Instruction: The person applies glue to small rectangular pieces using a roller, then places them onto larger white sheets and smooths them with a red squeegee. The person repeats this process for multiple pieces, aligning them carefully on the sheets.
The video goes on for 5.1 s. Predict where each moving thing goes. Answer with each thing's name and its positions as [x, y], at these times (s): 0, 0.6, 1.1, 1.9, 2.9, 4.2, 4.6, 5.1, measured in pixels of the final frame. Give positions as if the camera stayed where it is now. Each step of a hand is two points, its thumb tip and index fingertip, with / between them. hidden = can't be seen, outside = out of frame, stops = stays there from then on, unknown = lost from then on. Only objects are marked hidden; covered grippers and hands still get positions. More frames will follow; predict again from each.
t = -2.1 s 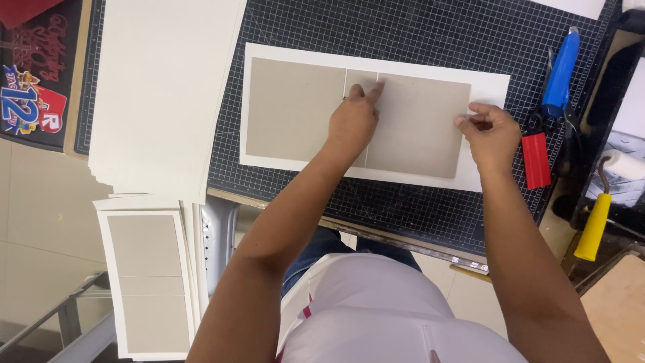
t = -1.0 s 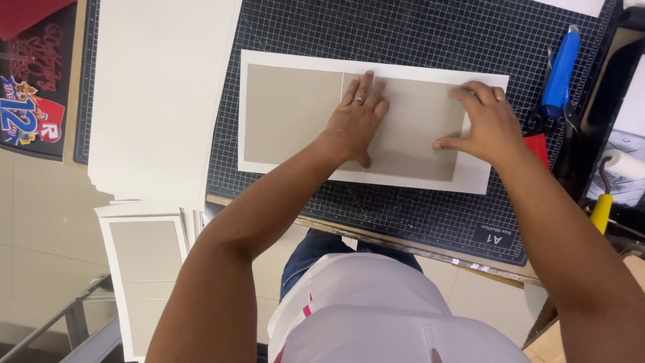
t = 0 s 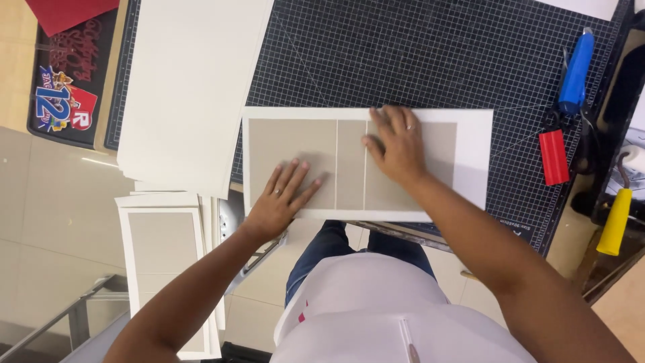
white sheet with grey panels: [367, 164] [423, 123] [376, 89] [367, 93] stops
red squeegee: [553, 157] [555, 150] [561, 142] [357, 85] [460, 15] [482, 91] [461, 23] [457, 100]
left hand: [309, 208]/[322, 182] [290, 120]/[346, 82] [343, 92]/[320, 50] [351, 96]/[342, 67] [350, 101]/[340, 71] [445, 77]/[434, 42] [444, 76]/[432, 41] [398, 90]/[383, 53]
right hand: [363, 138]/[370, 109] [556, 152]/[576, 131] [562, 151]/[576, 139] [364, 99]/[367, 69] [467, 40]/[476, 1] [480, 106]/[496, 78] [457, 39]/[474, 10] [481, 97]/[461, 93]

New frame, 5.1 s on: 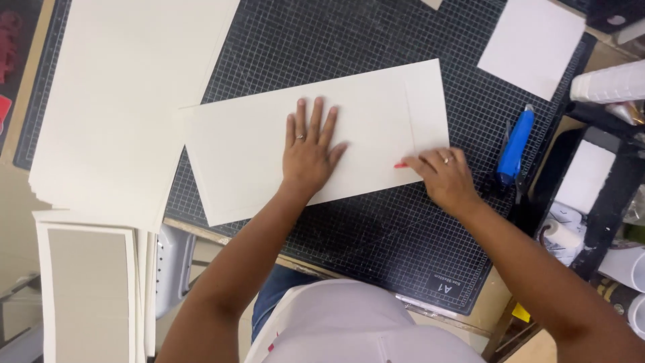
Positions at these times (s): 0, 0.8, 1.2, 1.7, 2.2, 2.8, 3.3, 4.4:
red squeegee: [402, 164] [345, 77] [300, 90] [308, 110] [332, 192] [422, 172] [316, 127] [326, 162]
left hand: [348, 146]/[335, 108] [337, 154]/[330, 116] [335, 154]/[327, 118] [297, 147]/[291, 117] [297, 149]/[287, 116] [299, 151]/[289, 118] [295, 154]/[288, 121] [299, 156]/[290, 123]
right hand: [425, 164]/[407, 158] [362, 80]/[345, 69] [320, 99]/[298, 81] [321, 115]/[310, 107] [353, 194]/[334, 188] [438, 177]/[426, 166] [329, 131]/[321, 125] [320, 174]/[334, 169]

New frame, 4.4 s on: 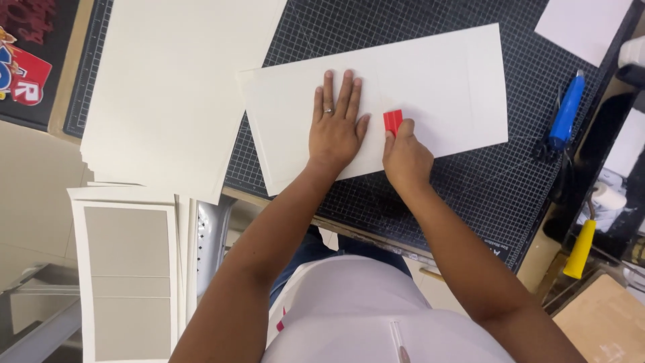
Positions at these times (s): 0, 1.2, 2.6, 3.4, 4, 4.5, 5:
red squeegee: [393, 122] [380, 93] [393, 149] [427, 115] [449, 46] [467, 140] [401, 157]
left hand: [369, 115]/[359, 81] [364, 113]/[355, 79] [365, 108]/[357, 77] [383, 111]/[376, 78] stops
right hand: [388, 134]/[400, 129] [403, 94]/[393, 88] [419, 142]/[407, 146] [435, 113]/[439, 111] [470, 44]/[460, 37] [486, 134]/[477, 133] [405, 154]/[413, 151]

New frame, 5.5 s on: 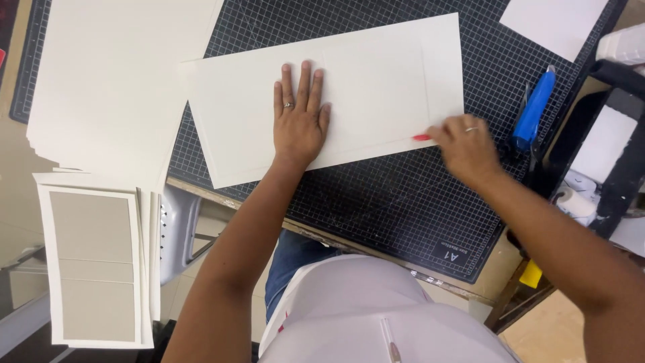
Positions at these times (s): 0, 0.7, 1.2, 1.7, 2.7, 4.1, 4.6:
white sheet with grey panels: [330, 100] [330, 100] [330, 100] [330, 100] [330, 100] [308, 107] [325, 109]
red squeegee: [422, 137] [436, 97] [447, 29] [387, 17] [345, 20] [302, 48] [379, 105]
left hand: [328, 104]/[318, 70] [391, 102]/[385, 66] [383, 105]/[374, 65] [357, 109]/[347, 69] [346, 114]/[336, 76] [230, 185]/[211, 147] [245, 186]/[230, 148]
right hand: [450, 142]/[430, 130] [432, 106]/[443, 104] [453, 38]/[455, 29] [398, 22]/[398, 9] [353, 38]/[350, 1] [309, 64]/[317, 46] [380, 114]/[392, 103]

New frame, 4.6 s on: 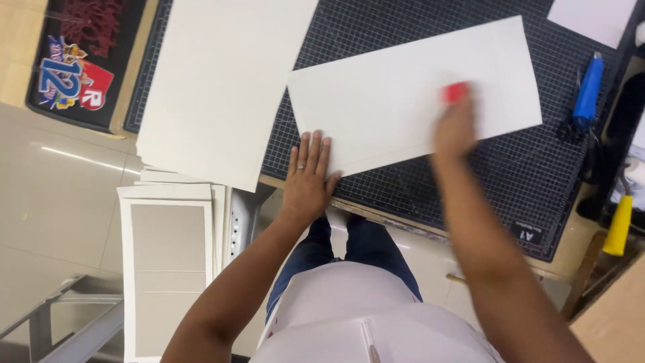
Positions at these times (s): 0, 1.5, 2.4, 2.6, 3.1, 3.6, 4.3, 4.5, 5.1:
white sheet with grey panels: [415, 97] [441, 95] [399, 137] [395, 139] [296, 193] [149, 280] [156, 289] stops
red squeegee: [456, 93] [355, 67] [554, 179] [555, 178] [552, 191] stops
left hand: [341, 174]/[328, 139] [374, 208]/[364, 179] [354, 221]/[315, 201] [327, 220]/[291, 210] [238, 307]/[229, 291] outside/[165, 359] [224, 209]/[209, 199] [259, 157]/[231, 130] [245, 137]/[218, 121]
right hand: [456, 101]/[469, 89] [356, 75]/[354, 56] [549, 190]/[575, 176] [549, 192]/[576, 178] [544, 210]/[575, 202] unknown

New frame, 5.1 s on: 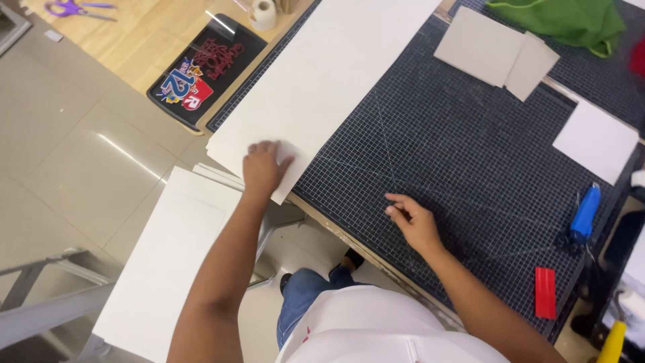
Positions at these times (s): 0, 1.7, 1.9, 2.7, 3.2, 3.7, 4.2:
long white paper sheet: [328, 81] [241, 151] [232, 150] [311, 141] [409, 168] [501, 168] [501, 168]
right hand: [389, 211]/[386, 198] [334, 91]/[335, 66] [334, 119]/[336, 95] [507, 179]/[557, 179] outside [607, 96]/[633, 79] [530, 83]/[543, 89]

